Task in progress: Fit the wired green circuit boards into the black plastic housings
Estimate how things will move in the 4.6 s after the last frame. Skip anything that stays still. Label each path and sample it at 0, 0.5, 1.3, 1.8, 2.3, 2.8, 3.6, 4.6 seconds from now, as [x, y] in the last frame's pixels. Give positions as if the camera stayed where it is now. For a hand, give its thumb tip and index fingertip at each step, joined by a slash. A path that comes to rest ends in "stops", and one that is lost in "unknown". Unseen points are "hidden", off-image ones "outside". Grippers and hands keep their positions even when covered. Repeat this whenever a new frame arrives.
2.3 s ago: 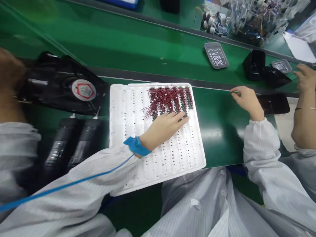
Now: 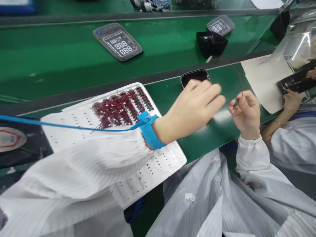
black plastic housing: [195, 79] [195, 79] [194, 88] [195, 88] [198, 90] [197, 89] [200, 90] [225, 81]
green circuit board with red wire: [236, 102] [206, 106] [204, 107] [204, 108] [205, 110] [207, 110] [204, 109] [213, 95]
left hand: [224, 100]/[220, 107] [209, 112]/[212, 114] [194, 119]/[203, 112] [194, 119]/[201, 113] [196, 120]/[200, 119] [196, 120]/[201, 120] [196, 118]/[201, 117] [206, 96]/[207, 97]
right hand: [238, 99]/[234, 98] [203, 102]/[206, 105] [204, 104]/[203, 109] [205, 104]/[204, 104] [206, 105]/[204, 109] [208, 106]/[208, 108] [207, 107]/[204, 112] [230, 106]/[223, 103]

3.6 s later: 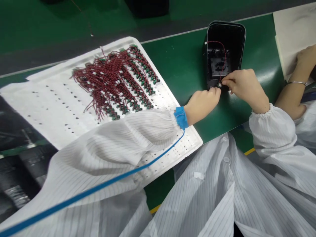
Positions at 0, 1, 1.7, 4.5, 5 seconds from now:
black plastic housing: [225, 54] [255, 44] [270, 32] hidden hidden
green circuit board with red wire: [220, 84] [231, 66] [241, 51] hidden hidden
left hand: [210, 95]/[214, 94] [222, 67]/[222, 69] [237, 57]/[238, 51] unknown
right hand: [224, 81]/[219, 88] [251, 81]/[242, 77] [245, 83]/[238, 81] unknown

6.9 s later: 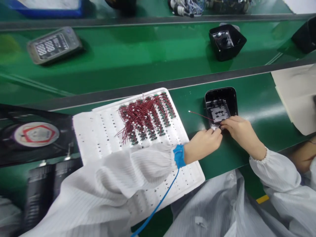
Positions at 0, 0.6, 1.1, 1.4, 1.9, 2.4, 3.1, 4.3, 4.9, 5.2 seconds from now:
black plastic housing: [221, 107] [222, 108] [225, 108] [233, 103] [266, 80] [274, 79] hidden [307, 101] stops
green circuit board with red wire: [218, 126] [222, 127] [223, 129] [229, 121] [262, 92] [272, 82] hidden hidden hidden [265, 94]
black plastic housing: [306, 35] [306, 35] [306, 35] [306, 35] [306, 35] [306, 35] [277, 36] [221, 105] [219, 107] [219, 107]
green circuit board with red wire: hidden hidden hidden hidden hidden hidden hidden [176, 147] [222, 155] [230, 149]
left hand: [215, 137]/[213, 140] [214, 137]/[214, 139] [215, 135]/[214, 136] [212, 125]/[213, 127] [242, 92]/[239, 97] [240, 81]/[251, 75] [163, 134]/[174, 129] [169, 147]/[167, 155] [208, 155]/[209, 163] [230, 160]/[225, 162]
right hand: [225, 123]/[222, 127] [223, 122]/[225, 120] [224, 123]/[227, 126] [250, 121]/[240, 117] [253, 117]/[249, 110] [250, 119]/[243, 115] [241, 40]/[247, 43] [204, 113]/[203, 110] [214, 163]/[213, 158] [274, 104]/[268, 109]

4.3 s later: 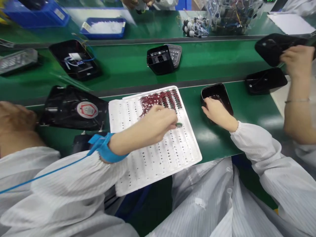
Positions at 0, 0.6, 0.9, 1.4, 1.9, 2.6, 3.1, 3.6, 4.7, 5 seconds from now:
green circuit board with red wire: [179, 124] [216, 137] [222, 132] [233, 124] [225, 125] [222, 118] [221, 117] stops
left hand: [174, 123]/[172, 130] [204, 137]/[205, 143] [220, 136]/[217, 142] [215, 141]/[225, 143] [226, 130]/[220, 127] [222, 130]/[214, 125] [216, 123]/[214, 126] [218, 122]/[218, 124] stops
right hand: [204, 107]/[203, 106] [208, 142]/[208, 140] [260, 98]/[257, 104] [232, 121]/[228, 124] [224, 122]/[222, 125] [224, 120]/[222, 120] [223, 116]/[220, 118] [224, 113]/[219, 116] stops

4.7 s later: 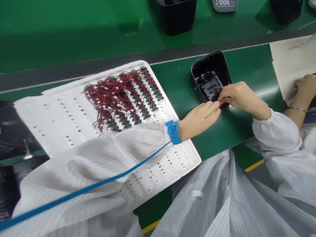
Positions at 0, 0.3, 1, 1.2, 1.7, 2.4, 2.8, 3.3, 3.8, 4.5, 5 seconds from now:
black plastic housing: [211, 79] [212, 78] [212, 78] [213, 78] [225, 80] [235, 81] [244, 85] [246, 85] [247, 85] [258, 83] [274, 69]
green circuit board with red wire: [220, 102] [219, 102] [219, 102] [218, 102] [218, 101] [223, 100] [228, 105] [223, 105] [225, 105] [232, 97] [237, 91]
left hand: [215, 111]/[216, 114] [215, 112]/[216, 116] [213, 112]/[212, 114] [217, 113]/[211, 113] [214, 100]/[211, 102] [219, 99]/[217, 99] [223, 102]/[221, 106] [222, 101]/[221, 105] [218, 104]/[220, 108] [227, 94]/[226, 93] [235, 89]/[240, 82]
right hand: [221, 98]/[217, 105] [222, 98]/[217, 105] [223, 97]/[222, 97] [221, 99]/[221, 97] [224, 100]/[216, 104] [230, 101]/[225, 101] [234, 109]/[228, 109] [233, 109]/[228, 108] [233, 108]/[227, 108] [232, 108]/[224, 108] [237, 101]/[233, 94]

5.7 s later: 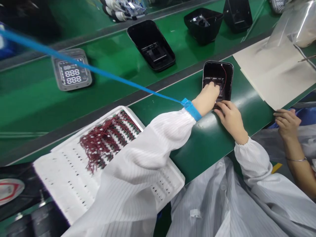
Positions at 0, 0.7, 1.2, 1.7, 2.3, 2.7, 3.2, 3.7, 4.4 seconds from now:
black plastic housing: [218, 82] [228, 85] [224, 70] [242, 102] [242, 102] hidden hidden hidden hidden
black plastic housing: [151, 45] [151, 45] [151, 45] [117, 54] [184, 125] [194, 115] stops
green circuit board with red wire: hidden hidden hidden hidden hidden hidden hidden [110, 123] [194, 156]
left hand: [211, 98]/[215, 93] [221, 86]/[219, 85] [234, 80]/[235, 79] [149, 76]/[139, 68] [186, 149]/[191, 148] [132, 150]/[147, 142] [130, 140]/[138, 140] [122, 151]/[140, 151] [183, 155]/[187, 160]
right hand: [215, 109]/[214, 103] [215, 104]/[213, 101] [230, 114]/[225, 111] [216, 119]/[210, 119] [202, 112]/[204, 91] [205, 104]/[206, 91] [217, 102]/[217, 87] [213, 124]/[208, 115] [190, 162]/[196, 158]

